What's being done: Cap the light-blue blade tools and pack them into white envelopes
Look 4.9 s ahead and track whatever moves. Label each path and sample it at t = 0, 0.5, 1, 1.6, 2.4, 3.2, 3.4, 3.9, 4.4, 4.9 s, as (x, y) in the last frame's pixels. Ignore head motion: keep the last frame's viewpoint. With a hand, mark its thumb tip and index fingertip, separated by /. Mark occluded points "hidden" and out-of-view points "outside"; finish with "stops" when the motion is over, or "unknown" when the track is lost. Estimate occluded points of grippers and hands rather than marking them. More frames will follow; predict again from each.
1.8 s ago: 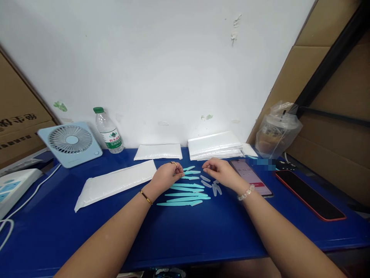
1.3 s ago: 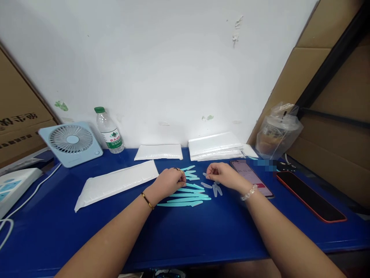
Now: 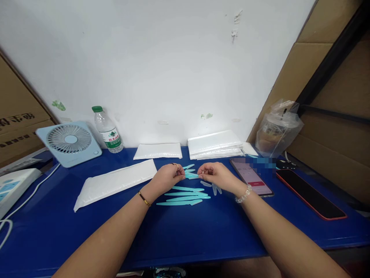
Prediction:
light-blue blade tool: (188, 198) (188, 198) (188, 198) (188, 198) (188, 198) (191, 194) (190, 191) (188, 180) hidden hidden
light-blue blade tool: (186, 194) (186, 194) (186, 194) (186, 194) (190, 179) hidden hidden hidden hidden hidden
light-blue blade tool: (187, 189) (188, 188) (186, 177) hidden hidden hidden hidden hidden hidden hidden
left hand: (186, 176)/(183, 177) (185, 189)/(184, 186) (181, 177)/(180, 182) (184, 176)/(185, 174) (185, 180)/(184, 182) (187, 191)/(186, 193) (187, 189)/(185, 188) (181, 182)/(179, 183) (188, 181)/(187, 171) (189, 180)/(189, 172)
right hand: (199, 176)/(198, 176) (205, 182)/(207, 183) (208, 176)/(208, 177) (215, 176)/(212, 174) (205, 181)/(205, 181) (213, 189)/(214, 189) (213, 185)/(208, 185) (207, 179)/(203, 180) (202, 176)/(196, 176) (223, 181)/(221, 178)

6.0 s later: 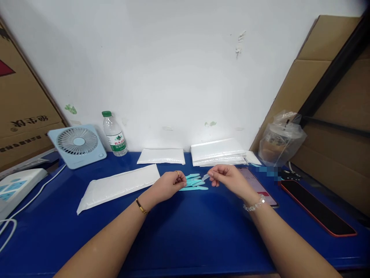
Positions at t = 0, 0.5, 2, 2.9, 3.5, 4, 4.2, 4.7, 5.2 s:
white padded envelope: (119, 187) (119, 187) (119, 187) (139, 178) (175, 178) (176, 179) (166, 177) (166, 164) (172, 166)
bunch of light-blue blade tools: (194, 183) (194, 183) (200, 175) (212, 175) (194, 189) (216, 183) (189, 190) (163, 161) (173, 165)
left hand: (187, 183)/(185, 185) (189, 183)/(188, 182) (207, 189)/(205, 189) (144, 178)/(147, 163) (171, 160)/(178, 164) (167, 162)/(178, 162) (168, 164)/(178, 163) (162, 158)/(170, 151) (162, 159)/(171, 152)
right hand: (209, 173)/(209, 176) (202, 179)/(202, 184) (192, 169)/(193, 162) (202, 167)/(198, 166) (192, 190)/(185, 181) (195, 174)/(189, 178) (169, 188)/(168, 188) (161, 179)/(156, 163) (176, 154)/(165, 159)

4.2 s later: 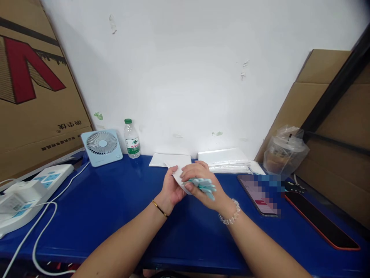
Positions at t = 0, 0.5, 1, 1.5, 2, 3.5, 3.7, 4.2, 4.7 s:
white padded envelope: (180, 178) (180, 166) (184, 168) (180, 169) (182, 169) (218, 152) stops
white padded envelope: (170, 160) (170, 160) (170, 160) (170, 160) (170, 160) (170, 160) (170, 160) (167, 158) (184, 167)
bunch of light-blue blade tools: (202, 186) (184, 162) (185, 168) (179, 169) (180, 168) hidden hidden hidden hidden
left hand: (180, 166)/(189, 166) (176, 161)/(182, 156) (175, 162)/(183, 156) (174, 163)/(180, 158) (175, 163)/(182, 158) (161, 162)/(162, 168) (162, 162)/(162, 169) (161, 163)/(161, 169) (170, 157)/(176, 152)
right hand: (185, 184)/(184, 184) (180, 176)/(176, 164) (193, 157)/(184, 161) (186, 173)/(179, 159) (184, 185)/(182, 175) (239, 150)/(239, 152) (231, 142)/(235, 136) (184, 164)/(182, 161) (202, 173)/(195, 170)

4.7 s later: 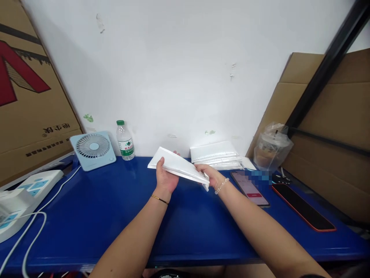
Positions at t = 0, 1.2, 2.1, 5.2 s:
white padded envelope: (213, 150) (213, 150) (213, 150) (168, 147)
white padded envelope: (178, 167) (171, 143) (172, 168) (137, 192)
stack of white envelopes: (216, 158) (216, 158) (216, 158) (171, 156)
bunch of light-blue blade tools: hidden (201, 168) (199, 190) (199, 190)
left hand: (165, 157)/(170, 153) (159, 128)/(160, 126) (145, 159)/(151, 154) (156, 154)/(147, 149)
right hand: (197, 172)/(190, 170) (208, 164)/(210, 171) (198, 176)/(195, 171) (198, 163)/(199, 164)

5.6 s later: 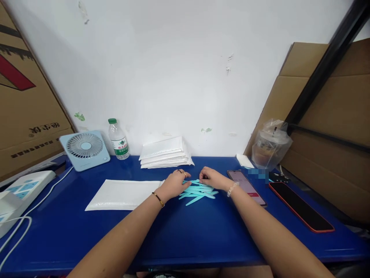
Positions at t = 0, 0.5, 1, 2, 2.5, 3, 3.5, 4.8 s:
bunch of light-blue blade tools: (198, 192) (198, 202) (198, 202) (198, 202) (198, 202) (199, 187) (195, 188) (197, 191)
left hand: (191, 182)/(193, 178) (191, 183)/(189, 187) (191, 185)/(191, 185) (193, 186)/(192, 188) (192, 188)/(194, 185) (192, 186)/(191, 189) (194, 190)/(194, 186) (197, 190)/(198, 187)
right hand: (201, 182)/(201, 182) (203, 184)/(205, 185) (206, 191)/(206, 190) (207, 185)/(207, 186) (211, 195)/(211, 192) (211, 187)/(213, 187) (207, 204)/(209, 201) (207, 198)/(209, 196)

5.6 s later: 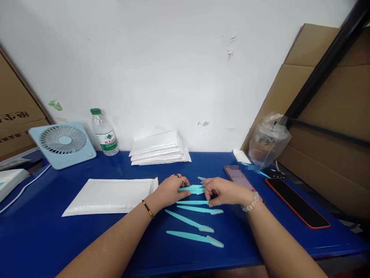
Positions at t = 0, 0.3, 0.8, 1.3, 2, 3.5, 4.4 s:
light-blue blade tool: (195, 237) (195, 237) (195, 237) (195, 237) (195, 237) (185, 236) hidden
light-blue blade tool: (200, 209) (200, 209) (200, 209) (195, 194) hidden hidden hidden
left hand: (191, 190)/(190, 185) (192, 191)/(193, 192) (187, 193)/(191, 185) (194, 193)/(195, 192) (190, 196)/(192, 182) (188, 193)/(189, 185) (186, 183)/(184, 193)
right hand: (210, 205)/(210, 203) (206, 193)/(206, 192) (213, 201)/(213, 195) (206, 195)/(208, 195) (209, 226)/(206, 218) (200, 240)/(197, 235) (205, 181)/(201, 181)

